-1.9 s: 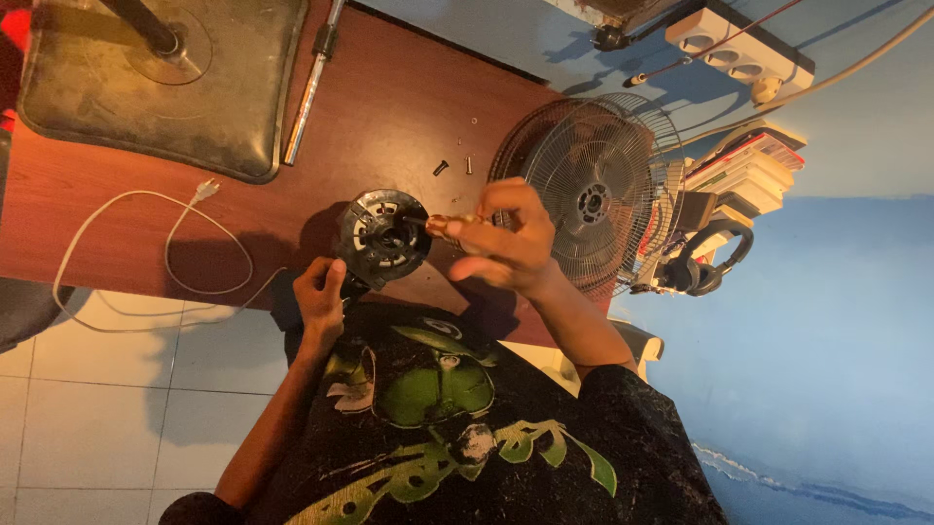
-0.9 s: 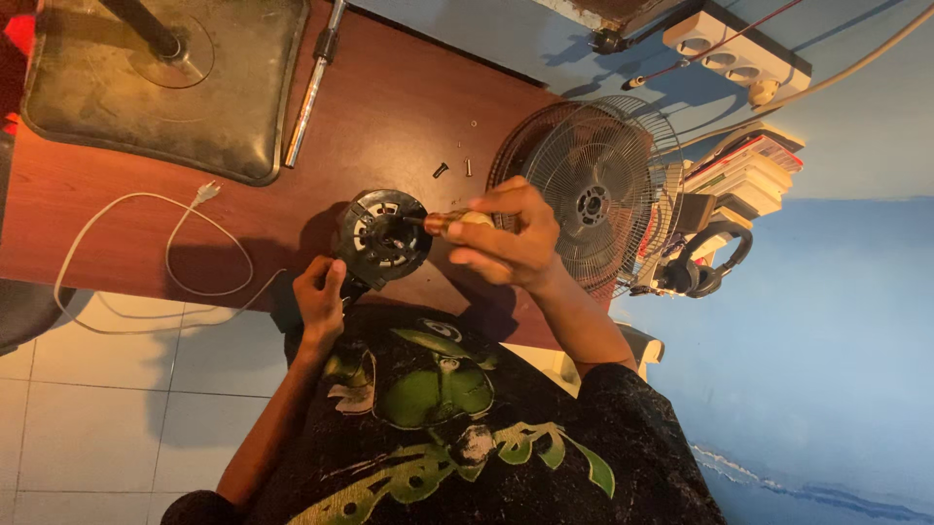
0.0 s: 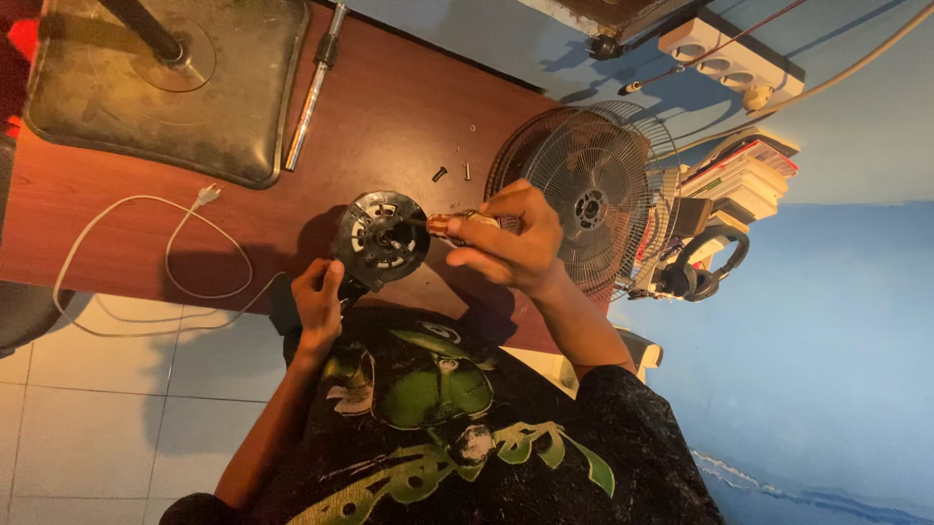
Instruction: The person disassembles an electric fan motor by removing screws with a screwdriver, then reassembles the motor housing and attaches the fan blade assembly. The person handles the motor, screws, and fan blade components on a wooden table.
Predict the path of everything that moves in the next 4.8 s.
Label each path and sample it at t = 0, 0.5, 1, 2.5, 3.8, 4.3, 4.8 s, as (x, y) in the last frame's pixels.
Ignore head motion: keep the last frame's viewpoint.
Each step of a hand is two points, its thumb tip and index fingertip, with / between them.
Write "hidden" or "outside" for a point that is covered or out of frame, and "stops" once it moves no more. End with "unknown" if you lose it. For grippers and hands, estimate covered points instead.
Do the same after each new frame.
black round fan motor: (382, 238) (382, 237) (373, 238) (393, 210) (404, 204) (415, 211) (415, 213)
orange-handled screwdriver: (447, 225) (444, 223) hidden (436, 239) (433, 247) (477, 227) (462, 216)
left hand: (336, 264)/(340, 278) (337, 262)/(341, 276) (325, 265)/(332, 283) (364, 242)/(355, 250) (375, 238)/(365, 241) (370, 232)/(372, 242) (373, 232)/(373, 243)
right hand: (445, 260)/(451, 217) (453, 253)/(452, 199) (546, 145)/(556, 145) (414, 240)/(410, 236) (407, 239)/(417, 245) (507, 235)/(539, 218) (483, 224)/(512, 199)

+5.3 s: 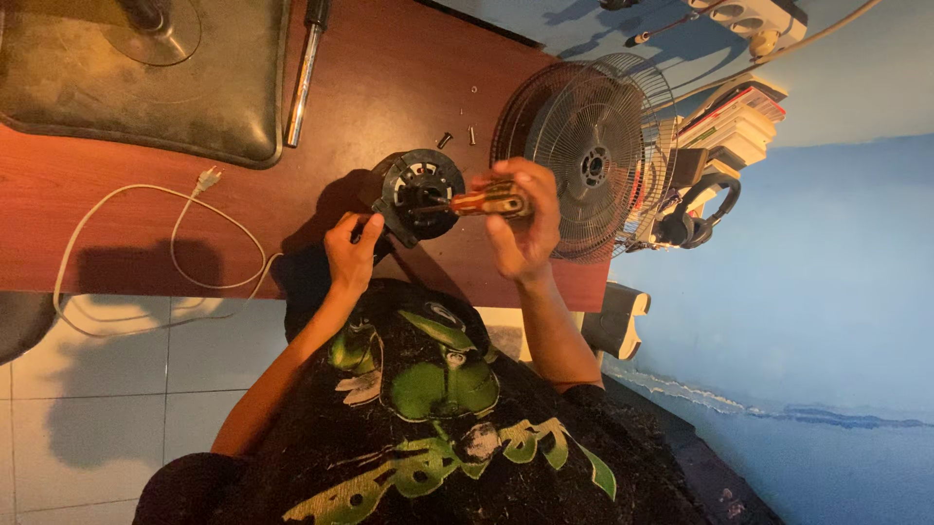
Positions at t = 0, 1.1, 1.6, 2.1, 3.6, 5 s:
orange-handled screwdriver: (470, 203) (460, 216) (456, 215) (454, 221) (452, 220) (504, 183)
right hand: (495, 218)/(520, 175) (470, 239)/(480, 194) (465, 242)/(472, 206) (476, 239)/(472, 222) (458, 258)/(464, 225) (541, 202)/(572, 160)

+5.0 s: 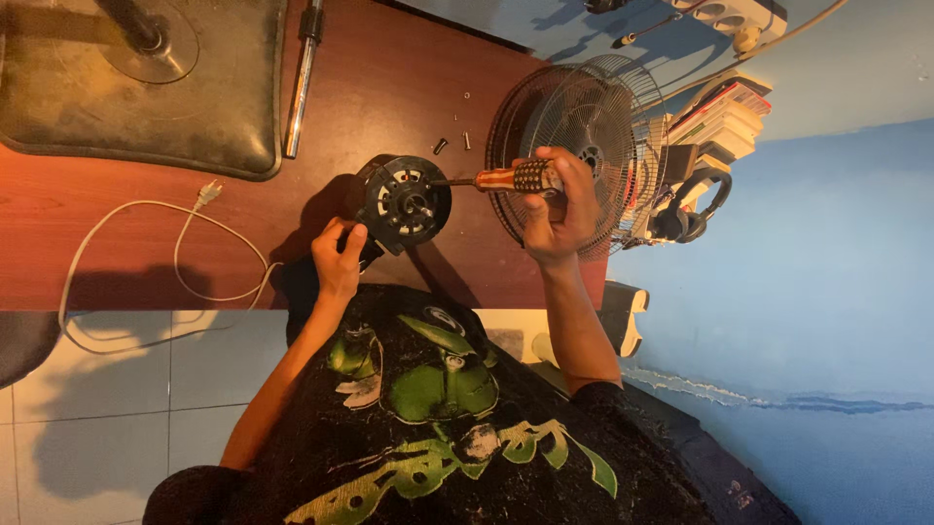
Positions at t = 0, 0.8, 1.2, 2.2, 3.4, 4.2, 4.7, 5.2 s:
black round fan motor: (403, 200) (400, 198) (395, 191) (374, 209) (369, 193) (373, 192) stops
orange-handled screwdriver: (495, 179) (479, 194) (478, 190) hidden (473, 176) (431, 213) (485, 207) (481, 196)
left hand: (362, 226)/(360, 231) (358, 225)/(358, 235) (358, 226)/(354, 229) (342, 237)/(334, 239) (332, 221)/(325, 232) (343, 228)/(332, 234) stops
right hand: (531, 196)/(559, 154) (491, 225)/(507, 189) (486, 215)/(505, 177) (474, 144)/(477, 130) (457, 146)/(455, 145) (405, 217)/(405, 211) (523, 175)/(535, 160) (525, 190)/(540, 178)

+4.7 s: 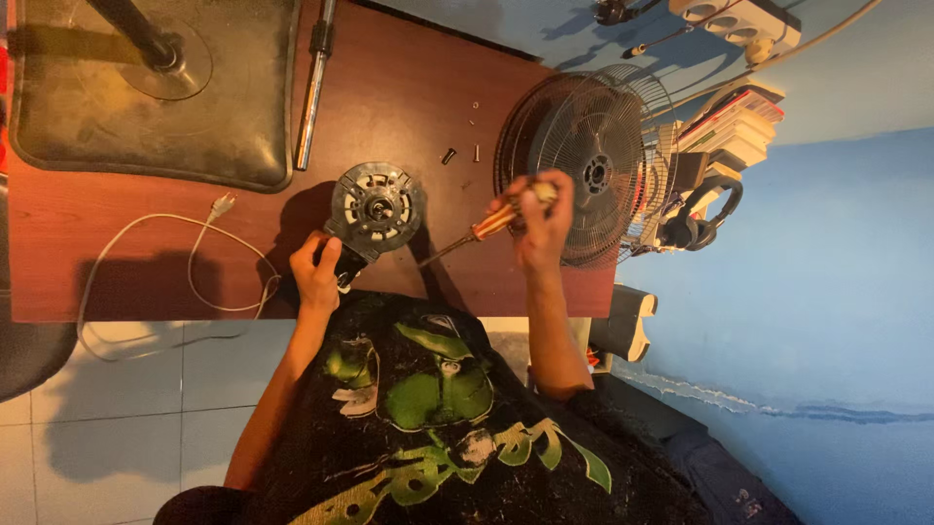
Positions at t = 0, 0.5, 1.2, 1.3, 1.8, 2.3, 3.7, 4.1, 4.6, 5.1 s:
orange-handled screwdriver: (490, 225) (486, 214) (479, 218) (482, 218) (475, 221) (443, 229) (439, 225) stops
right hand: (529, 192)/(542, 176) (531, 210)/(546, 196) (520, 214)/(534, 199) (523, 216)/(538, 200) (511, 217)/(522, 195) (472, 246)/(466, 224) (474, 244)/(468, 219) (457, 257)/(469, 213) (465, 242)/(464, 211) (459, 246)/(457, 227)

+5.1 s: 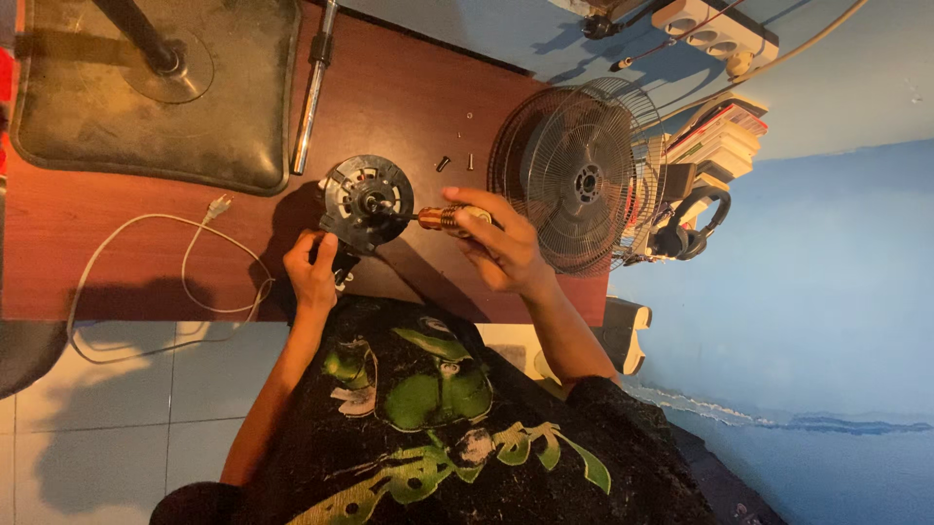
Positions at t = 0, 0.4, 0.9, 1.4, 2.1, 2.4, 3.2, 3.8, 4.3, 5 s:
black round fan motor: (366, 201) (343, 193) (366, 194) (362, 191) (351, 179) (370, 204) (389, 222) (387, 228) stops
orange-handled screwdriver: (435, 217) (452, 212) (427, 219) (414, 239) (448, 238) (505, 178) (449, 131) (405, 191) (403, 197) (396, 197)
left hand: (332, 235)/(333, 242) (308, 228)/(313, 238) (330, 232)/(330, 238) (335, 230)/(330, 232) (356, 227)/(335, 222) (351, 237)/(342, 236) (349, 248)/(344, 255) (357, 248)/(353, 254) (361, 252)/(355, 256) (364, 254)/(356, 257)
right hand: (456, 239)/(454, 219) (473, 233)/(500, 195) (457, 247)/(485, 206) (451, 270)/(435, 259) (468, 259)/(450, 230) (498, 189)/(498, 175) (457, 136)/(463, 133) (398, 210)/(401, 202) (398, 219)/(398, 210) (395, 217)/(401, 197)

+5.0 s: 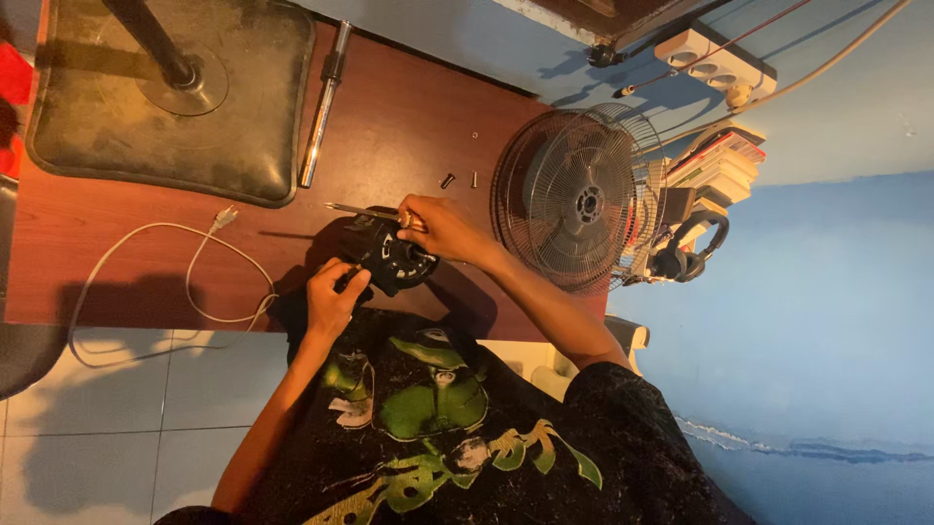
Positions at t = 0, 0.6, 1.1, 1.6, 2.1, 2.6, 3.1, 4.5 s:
orange-handled screwdriver: (401, 219) (490, 184) (466, 213) (459, 211) (436, 232) (433, 226) (439, 233) (449, 226)
right hand: (399, 238)/(406, 219) (526, 203)/(556, 166) (502, 225)/(515, 181) (490, 223)/(503, 178) (475, 254)/(463, 224) (454, 254)/(456, 207) (453, 248)/(459, 220) (478, 236)/(487, 213)

